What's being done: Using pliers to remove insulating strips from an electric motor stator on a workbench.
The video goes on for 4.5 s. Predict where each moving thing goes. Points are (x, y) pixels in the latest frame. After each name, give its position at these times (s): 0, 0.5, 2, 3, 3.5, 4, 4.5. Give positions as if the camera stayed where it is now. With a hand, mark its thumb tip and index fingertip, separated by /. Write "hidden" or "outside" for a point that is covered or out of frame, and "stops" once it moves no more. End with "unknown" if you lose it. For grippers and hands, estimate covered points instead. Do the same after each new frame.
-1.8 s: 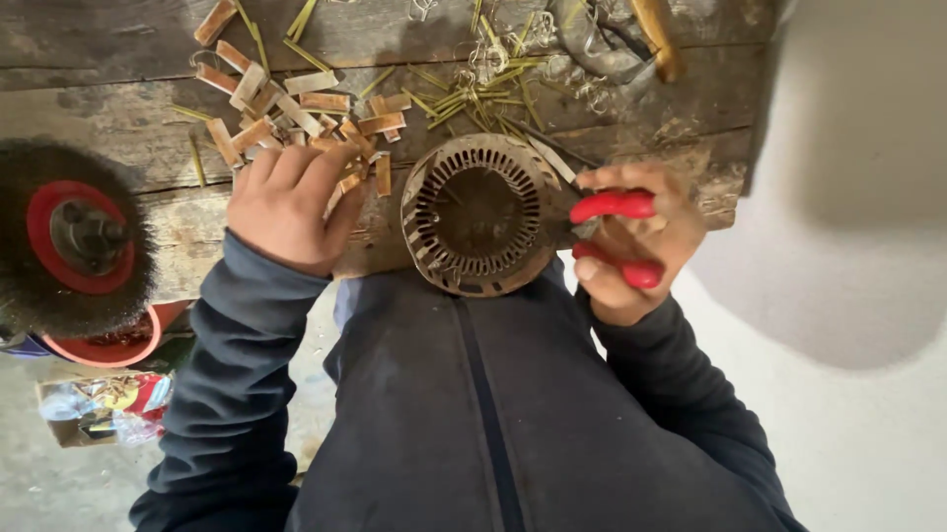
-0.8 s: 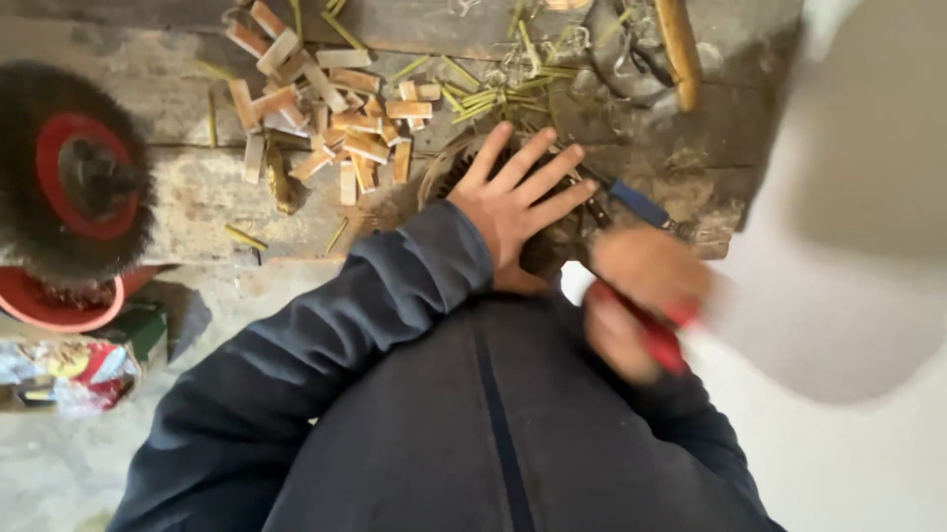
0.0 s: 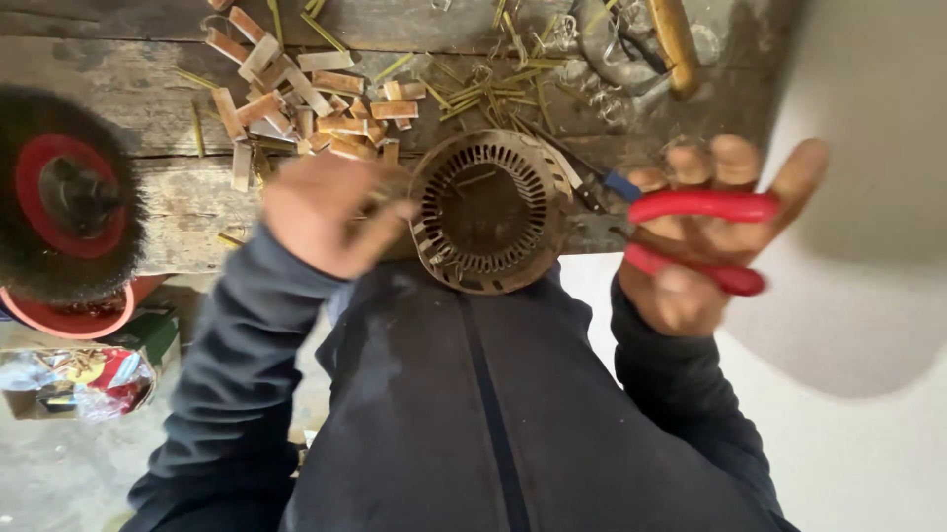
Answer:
red-handled pliers: (663, 236) (595, 270) (582, 265) (597, 228) (596, 214) stops
left hand: (411, 197)/(401, 185) (520, 232)/(529, 202) (421, 286)/(447, 224) (454, 251)/(450, 238) (456, 293)/(471, 248) stops
right hand: (663, 264)/(810, 145) (566, 273)/(597, 232) (564, 290)/(625, 272) (583, 243)/(661, 210) (578, 239)/(670, 169) (586, 238)/(689, 142) (594, 243)/(699, 142)

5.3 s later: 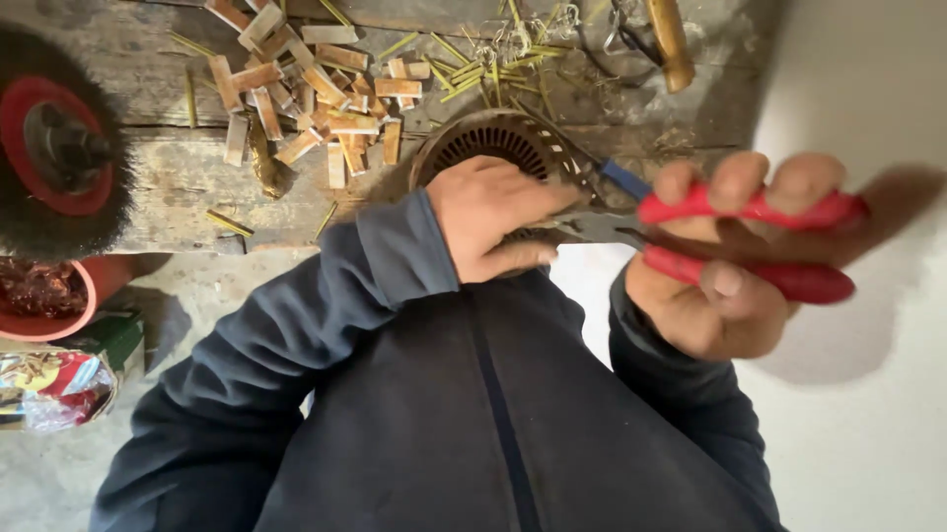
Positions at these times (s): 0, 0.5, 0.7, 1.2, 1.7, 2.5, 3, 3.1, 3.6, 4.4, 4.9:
red-handled pliers: (703, 241) (600, 232) (600, 243) (602, 234) (605, 228) (605, 232) (640, 255) (698, 267) (607, 240) (642, 240) (612, 155)
round slotted motor stator: (496, 189) (497, 201) (501, 204) (500, 203) (489, 205) (493, 206) (490, 206) (485, 199) (502, 208) stops
tan insulating strip: hidden hidden hidden hidden hidden hidden hidden hidden hidden (534, 204) (451, 191)
left hand: (546, 272)/(584, 184) (495, 203)/(510, 154) (525, 209)/(544, 176) (523, 210)/(529, 182) (591, 220)/(583, 197) (584, 222)/(577, 198) (542, 250)/(571, 206) (548, 256)/(577, 219) (417, 231)/(412, 154) (438, 277)/(447, 234) (445, 216)/(430, 175)
right hand: (699, 271)/(875, 180) (586, 253)/(645, 195) (579, 256)/(641, 233) (584, 252)/(679, 186) (586, 253)/(673, 182) (585, 247)/(677, 180) (623, 266)/(677, 235) (678, 286)/(759, 239) (588, 283)/(713, 209) (638, 258)/(727, 245) (629, 167)/(742, 49)

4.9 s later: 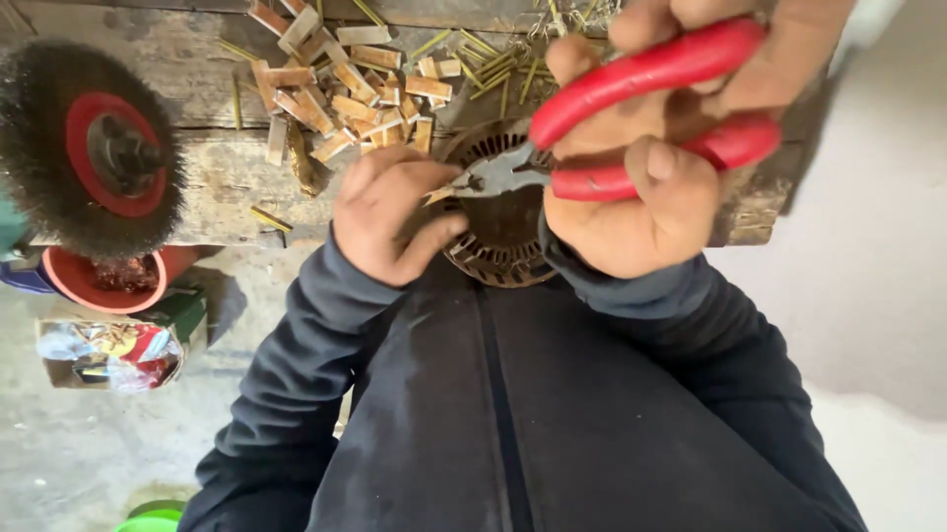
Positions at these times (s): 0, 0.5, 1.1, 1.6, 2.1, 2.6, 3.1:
red-handled pliers: (614, 145) (637, 217) (618, 224) (622, 227) (750, 267) (633, 202) (616, 235)
left hand: (454, 214)/(434, 172) (454, 224)/(460, 171) (450, 267)/(470, 222) (453, 269)/(469, 220) (451, 265)/(470, 219) (445, 259)/(475, 229) (448, 263)/(477, 230)
right hand: (633, 158)/(768, 9) (627, 228)/(730, 148) (597, 251)/(676, 234) (615, 250)/(664, 209) (713, 258)/(822, 218) (615, 232)/(693, 137) (580, 250)/(656, 212)

